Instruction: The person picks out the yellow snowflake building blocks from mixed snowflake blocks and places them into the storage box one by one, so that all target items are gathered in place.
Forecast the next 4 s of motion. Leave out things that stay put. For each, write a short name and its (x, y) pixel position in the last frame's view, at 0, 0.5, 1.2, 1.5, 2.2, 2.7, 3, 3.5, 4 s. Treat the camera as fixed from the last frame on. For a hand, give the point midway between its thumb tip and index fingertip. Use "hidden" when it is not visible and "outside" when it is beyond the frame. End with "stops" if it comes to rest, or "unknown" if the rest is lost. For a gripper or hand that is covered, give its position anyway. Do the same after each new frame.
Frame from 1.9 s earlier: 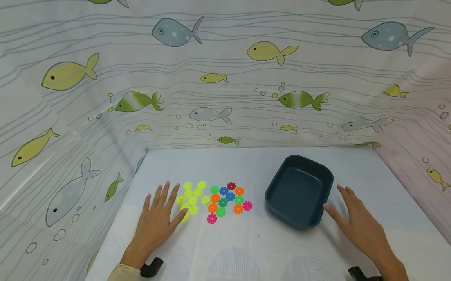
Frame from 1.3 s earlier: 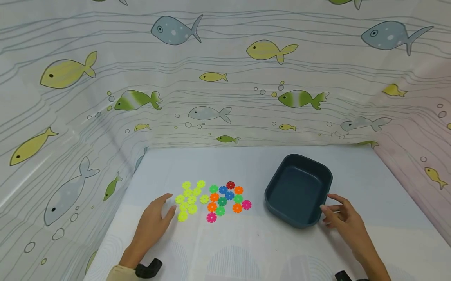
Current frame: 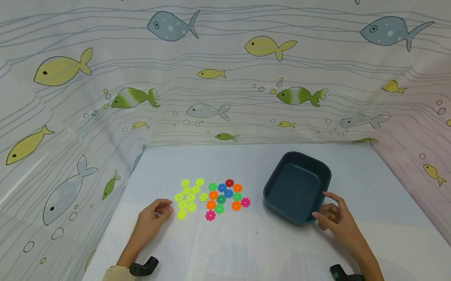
yellow snowflake block: (181, 214) (181, 214) (181, 213) (180, 215) (182, 211) (186, 206) (192, 200) (199, 196) (210, 193)
left hand: (167, 207) (174, 210) (176, 215) (176, 217) (177, 209) (184, 208) (189, 204) (196, 199) (206, 196)

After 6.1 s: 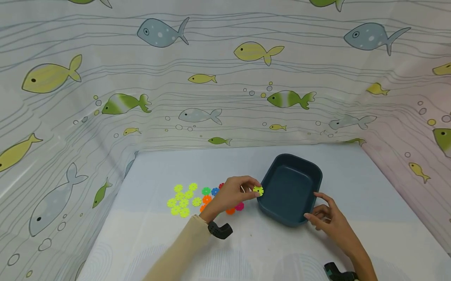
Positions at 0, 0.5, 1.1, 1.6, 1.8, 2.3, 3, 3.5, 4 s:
yellow snowflake block: (259, 190) (275, 189) (291, 199) (295, 207) (295, 211) (295, 214) stops
left hand: (256, 192) (273, 191) (289, 200) (293, 207) (293, 212) (293, 215) (292, 210) (287, 195) (268, 185)

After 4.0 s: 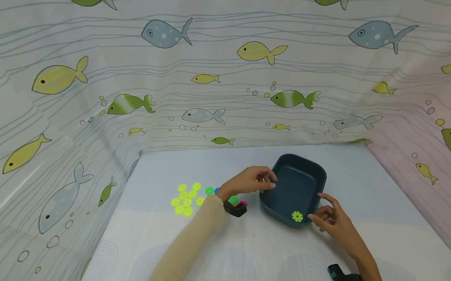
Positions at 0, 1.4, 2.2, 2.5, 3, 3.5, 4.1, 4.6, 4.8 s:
yellow snowflake block: (175, 202) (175, 202) (175, 202) (175, 202) (174, 202) (173, 201) (173, 196) (179, 191) (184, 192)
left hand: (271, 185) (196, 189) (171, 201) (168, 202) (169, 203) (166, 200) (169, 195) (176, 193) (180, 192)

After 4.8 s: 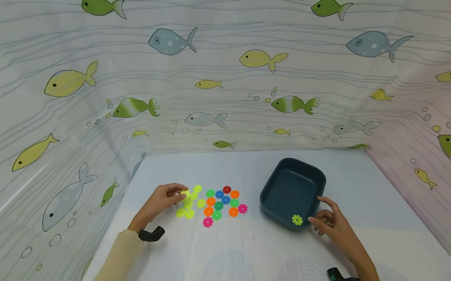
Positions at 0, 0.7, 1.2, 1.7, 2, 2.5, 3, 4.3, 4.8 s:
yellow snowflake block: (186, 193) (201, 188) (214, 185) (227, 184) (234, 183) (246, 182) (259, 184) (288, 194) (297, 198)
left hand: (182, 194) (198, 190) (210, 186) (224, 185) (230, 185) (243, 184) (257, 185) (286, 194) (296, 199)

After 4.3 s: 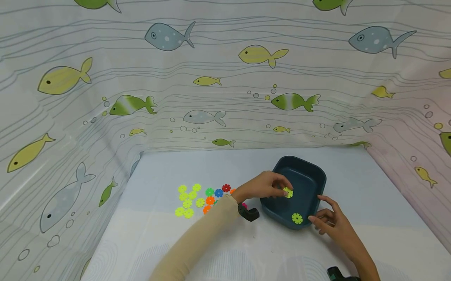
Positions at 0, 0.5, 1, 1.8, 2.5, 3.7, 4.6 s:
yellow snowflake block: (288, 193) (298, 197) (302, 201) (302, 206) stops
left hand: (286, 193) (296, 198) (302, 202) (302, 207) (301, 208) (275, 189) (228, 185)

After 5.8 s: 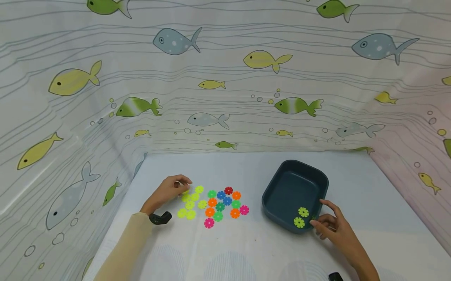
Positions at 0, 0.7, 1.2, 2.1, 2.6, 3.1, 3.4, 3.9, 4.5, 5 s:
yellow snowflake block: (185, 192) (185, 192) (183, 191) (185, 187) (191, 185) (198, 183) (204, 183) (215, 183) (229, 182) (238, 181)
left hand: (186, 186) (181, 189) (180, 191) (182, 187) (188, 186) (195, 184) (201, 184) (212, 185) (226, 185) (236, 184)

